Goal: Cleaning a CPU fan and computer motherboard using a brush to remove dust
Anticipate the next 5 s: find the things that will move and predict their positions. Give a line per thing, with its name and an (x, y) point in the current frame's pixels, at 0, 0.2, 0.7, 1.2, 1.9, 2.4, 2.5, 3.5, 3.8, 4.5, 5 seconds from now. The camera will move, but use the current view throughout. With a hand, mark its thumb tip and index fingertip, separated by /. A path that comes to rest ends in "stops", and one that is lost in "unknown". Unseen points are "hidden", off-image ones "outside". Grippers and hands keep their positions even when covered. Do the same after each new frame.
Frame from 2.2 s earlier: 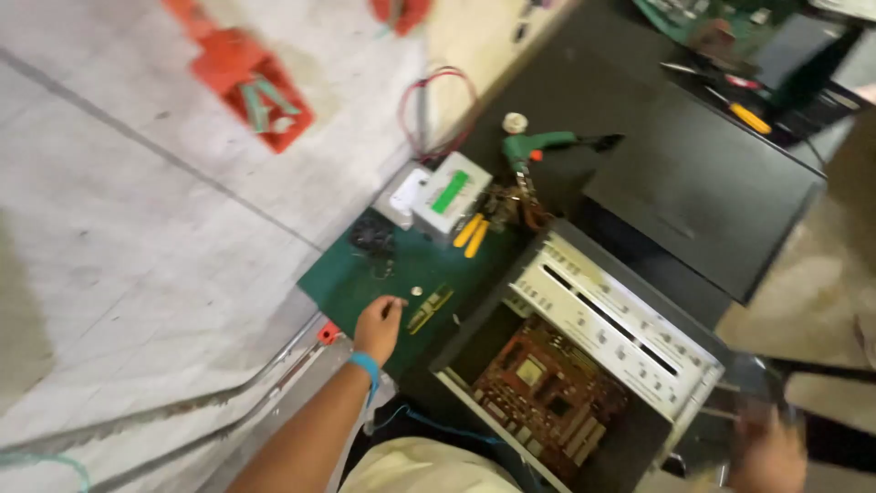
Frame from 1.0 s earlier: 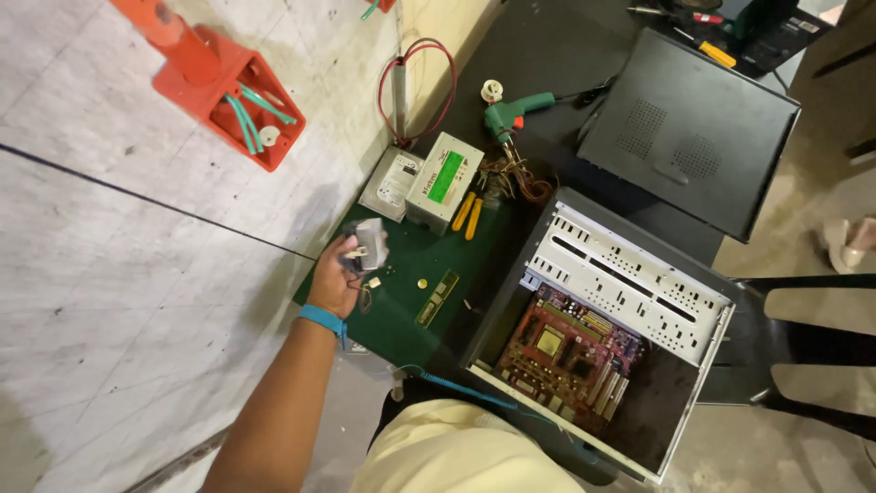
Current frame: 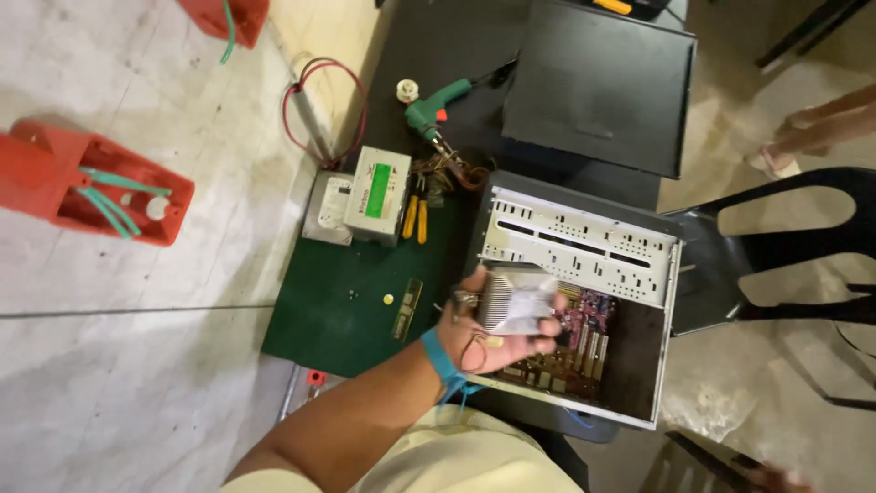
CPU cooler with black fan and aluminium heatsink: (517, 299) (549, 325) (611, 352) (601, 345) (599, 338) (594, 334) (602, 340) (623, 359) (622, 343) (623, 359) (600, 350)
paintbrush with blue and yellow handle: hidden (780, 483) (665, 463) (682, 459) (827, 429) (821, 463) (825, 468) (757, 485) outside (799, 465) (763, 484)
left hand: (475, 268)/(554, 285) (513, 287)/(587, 311) (571, 314)/(660, 345) (561, 308)/(623, 322) (559, 311)/(618, 309) (563, 301)/(605, 299) (570, 303)/(619, 304) (617, 329)/(646, 333) (616, 335)/(621, 308) (606, 340)/(636, 319) (585, 323)/(616, 319)
right hand: (800, 455)/(772, 451) (741, 453)/(720, 417) (598, 459)/(617, 371) (614, 452)/(637, 369) outside/(824, 418) outside/(816, 448) outside/(804, 464) outside/(746, 488) outside outside/(798, 464) outside/(747, 474)

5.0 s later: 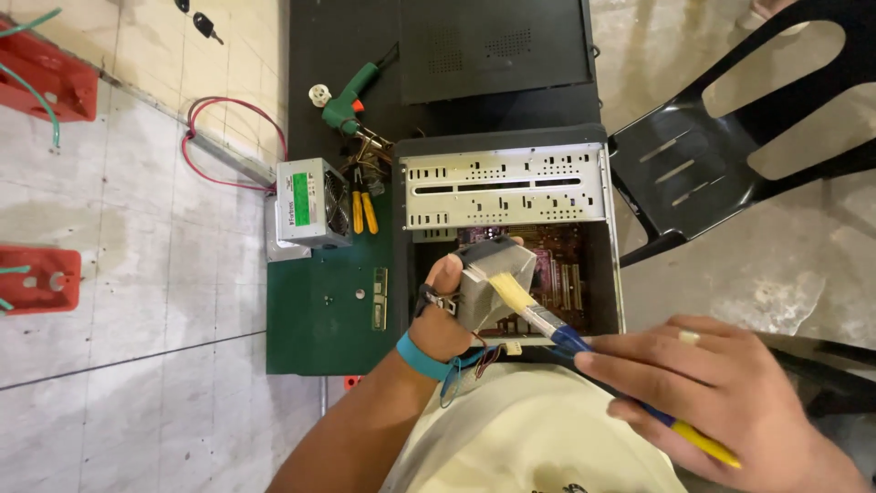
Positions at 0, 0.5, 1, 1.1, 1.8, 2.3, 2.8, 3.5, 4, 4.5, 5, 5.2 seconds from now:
CPU cooler with black fan and aluminium heatsink: (491, 281) (491, 288) (483, 289) (482, 289) (465, 274) (466, 270) (471, 266) (473, 275) (479, 263) (476, 275) (480, 271) (483, 262)
paintbrush with blue and yellow handle: (600, 363) (611, 366) (645, 345) (611, 355) (623, 344) (583, 375) (573, 386) (596, 342) (607, 339) (635, 310) (630, 304) (618, 313)
left hand: (456, 261)/(514, 246) (459, 271)/(524, 254) (449, 279)/(493, 251) (445, 275)/(495, 248) (416, 245)/(489, 237) (416, 241)/(494, 232) (470, 287)/(433, 245) (434, 248)/(477, 242) (459, 237)/(493, 233) (444, 251)/(480, 243) (445, 257)/(453, 249) (455, 258)/(459, 228)
right hand: (610, 407)/(583, 358) (618, 405)/(589, 364) (666, 381)/(626, 347) (625, 390)/(589, 356) (659, 362)/(612, 344) (603, 397)/(565, 379) (589, 409)/(554, 388) (622, 375)/(587, 342) (625, 357)/(601, 344) (675, 315)/(640, 302) (690, 320)/(637, 300) (637, 348)/(619, 313)

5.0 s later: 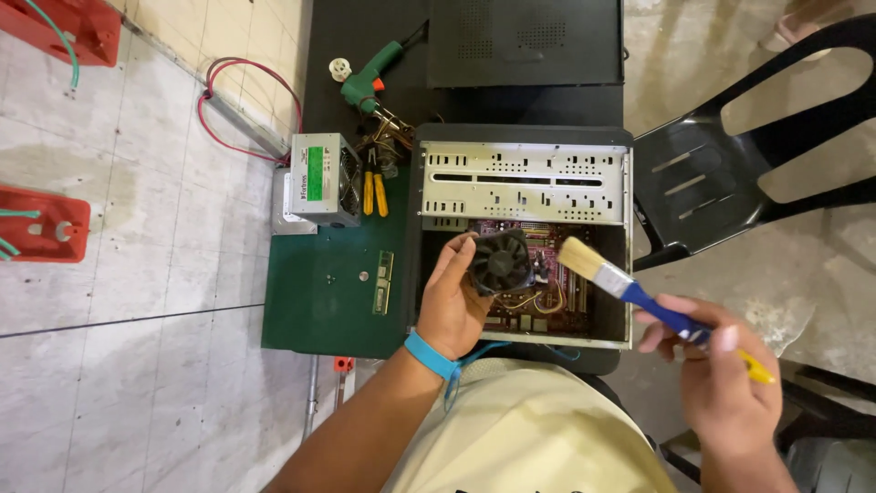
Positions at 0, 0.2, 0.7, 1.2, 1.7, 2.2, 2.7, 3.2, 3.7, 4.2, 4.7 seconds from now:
CPU cooler with black fan and aluminium heatsink: (501, 262) (509, 252) (514, 253) (520, 269) stops
paintbrush with blue and yellow handle: (660, 310) (652, 317) (639, 314) (625, 317) (638, 330) (627, 324) (637, 324) (597, 338) (608, 333) (591, 339) (613, 332)
left hand: (468, 244)/(475, 237) (483, 245)/(486, 216) (491, 249)/(498, 217) (489, 252)/(509, 236) (480, 245)/(515, 228) (477, 245)/(510, 223) (476, 248)/(511, 228) (481, 244)/(520, 228) (485, 245)/(522, 230) (483, 245)/(517, 231) (494, 259)/(515, 232)
right hand: (724, 331)/(667, 306) (669, 354)/(653, 317) (654, 348)/(636, 310) (649, 337)/(625, 307) (658, 350)/(634, 320) (642, 354)/(622, 322) (650, 350)/(630, 317) (607, 364)/(591, 335) (615, 354)/(599, 328) (602, 361)/(583, 336) (612, 358)/(594, 331)

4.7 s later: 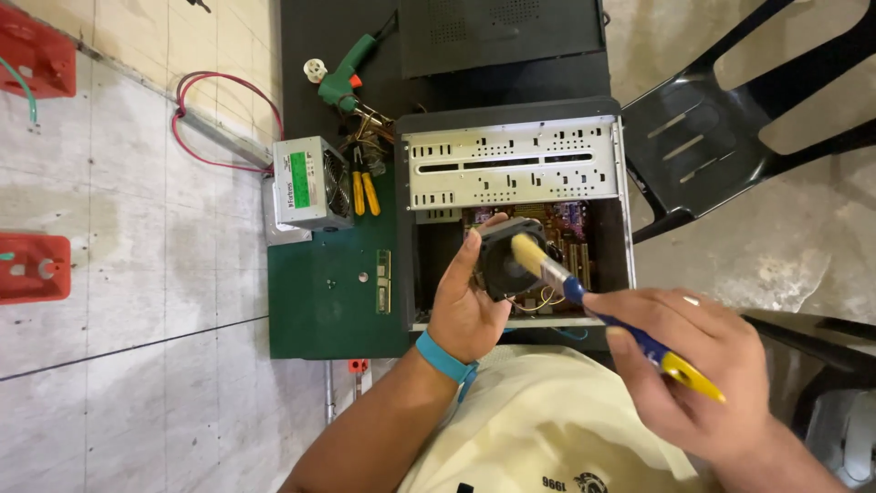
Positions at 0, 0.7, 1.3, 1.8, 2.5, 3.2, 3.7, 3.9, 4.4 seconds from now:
CPU cooler with black fan and aluminium heatsink: (511, 257) (515, 260) (511, 264) (511, 254) (506, 250) (497, 254) (502, 253) (495, 251) (493, 251)
paintbrush with blue and yellow handle: (606, 314) (602, 326) (600, 320) (638, 295) (607, 309) (610, 312) (587, 322) (602, 326) (632, 320)
left hand: (484, 248)/(503, 218) (474, 235)/(513, 218) (474, 241)/(510, 222) (471, 234)/(506, 214) (469, 233)/(504, 209) (454, 234)/(493, 211) (460, 235)/(499, 212) (450, 231)/(489, 205) (448, 235)/(485, 206)
right hand: (607, 340)/(587, 314) (614, 352)/(591, 327) (608, 342)/(588, 322) (647, 317)/(624, 291) (615, 325)/(594, 303) (613, 335)/(608, 299) (582, 349)/(574, 324) (595, 343)/(592, 327) (636, 343)/(624, 315)

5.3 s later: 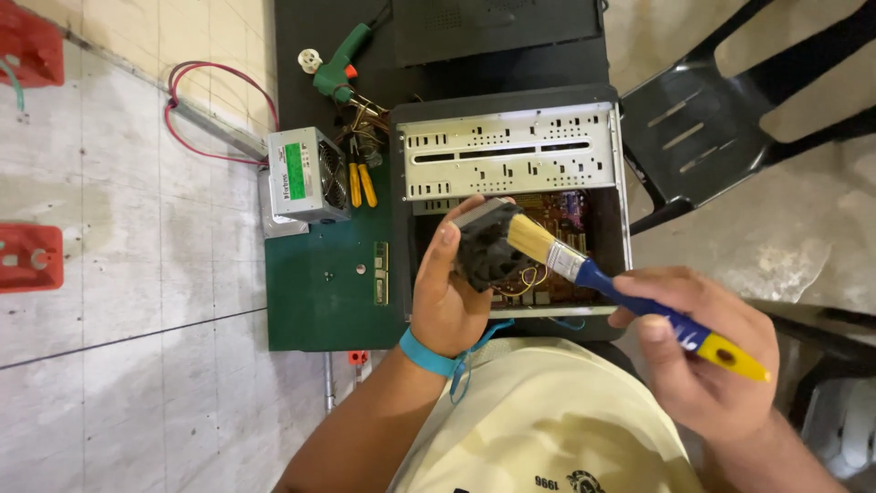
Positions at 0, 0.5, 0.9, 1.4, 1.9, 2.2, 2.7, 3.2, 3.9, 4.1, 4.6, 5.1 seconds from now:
CPU cooler with black fan and aluminium heatsink: (489, 244) (508, 257) (513, 271) (509, 267) (493, 278) (493, 275) (497, 277) (499, 250) (483, 248) (484, 243) (483, 231) (494, 203)
paintbrush with blue and yellow handle: (627, 294) (715, 253) (732, 253) (670, 275) (670, 297) (680, 300) (680, 284) (633, 286) (615, 292) (608, 323) (624, 314) (609, 292)
left hand: (449, 230)/(480, 196) (514, 300)/(503, 220) (515, 319)/(518, 225) (495, 301)/(512, 219) (455, 276)/(517, 232) (453, 273)/(520, 228) (461, 268)/(530, 235) (470, 248)/(501, 211) (449, 246)/(496, 207) (453, 243)/(503, 204) (448, 230)/(495, 196) (460, 202)/(506, 179)
right hand: (646, 322)/(624, 289) (805, 265)/(742, 249) (790, 246)/(738, 231) (723, 280)/(687, 256) (701, 318)/(659, 292) (692, 325)/(653, 295) (707, 289)/(663, 279) (639, 303)/(617, 286) (627, 315)/(605, 292) (617, 344)/(594, 327) (636, 331)/(610, 315) (617, 315)/(604, 298)

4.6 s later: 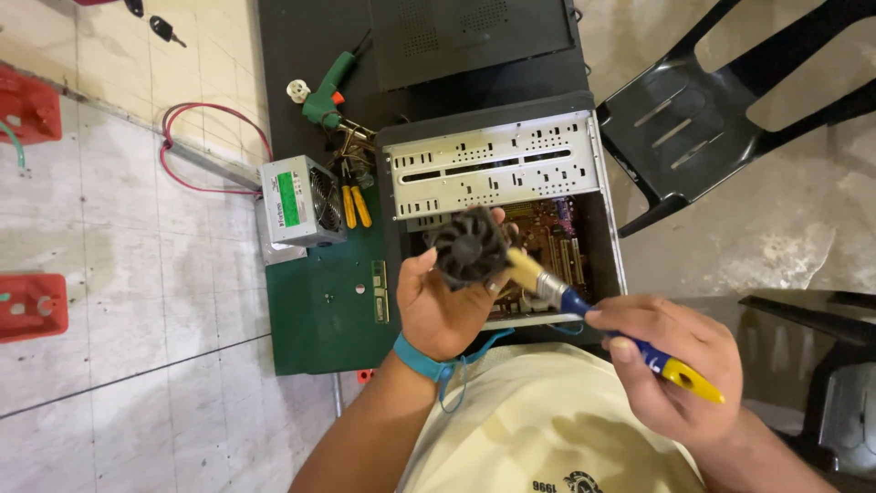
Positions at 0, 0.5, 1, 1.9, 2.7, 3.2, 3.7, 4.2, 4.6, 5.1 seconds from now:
CPU cooler with black fan and aluminium heatsink: (469, 248) (478, 221) (495, 215) (521, 254) (508, 257) (516, 257) (506, 266) (508, 270) (510, 286) (510, 281)
paintbrush with blue and yellow handle: (606, 323) (593, 301) (549, 342) (535, 341) (534, 327) (553, 300) (626, 275) (609, 291) (618, 303) (632, 315)
left hand: (435, 250)/(479, 213) (444, 222)/(488, 196) (456, 214)/(496, 193) (468, 242)/(509, 217) (462, 241)/(497, 220) (492, 285)/(483, 226) (451, 239)/(511, 222) (457, 242)/(513, 226) (504, 284)/(510, 239) (491, 299)/(507, 270)
right hand: (619, 340)/(594, 324) (601, 324)/(588, 308) (559, 369)/(541, 346) (518, 345)/(522, 336) (531, 341)/(528, 330) (569, 323)/(548, 299) (637, 298)/(623, 275) (615, 318)/(597, 295) (626, 323)/(604, 305) (639, 338)/(620, 317)

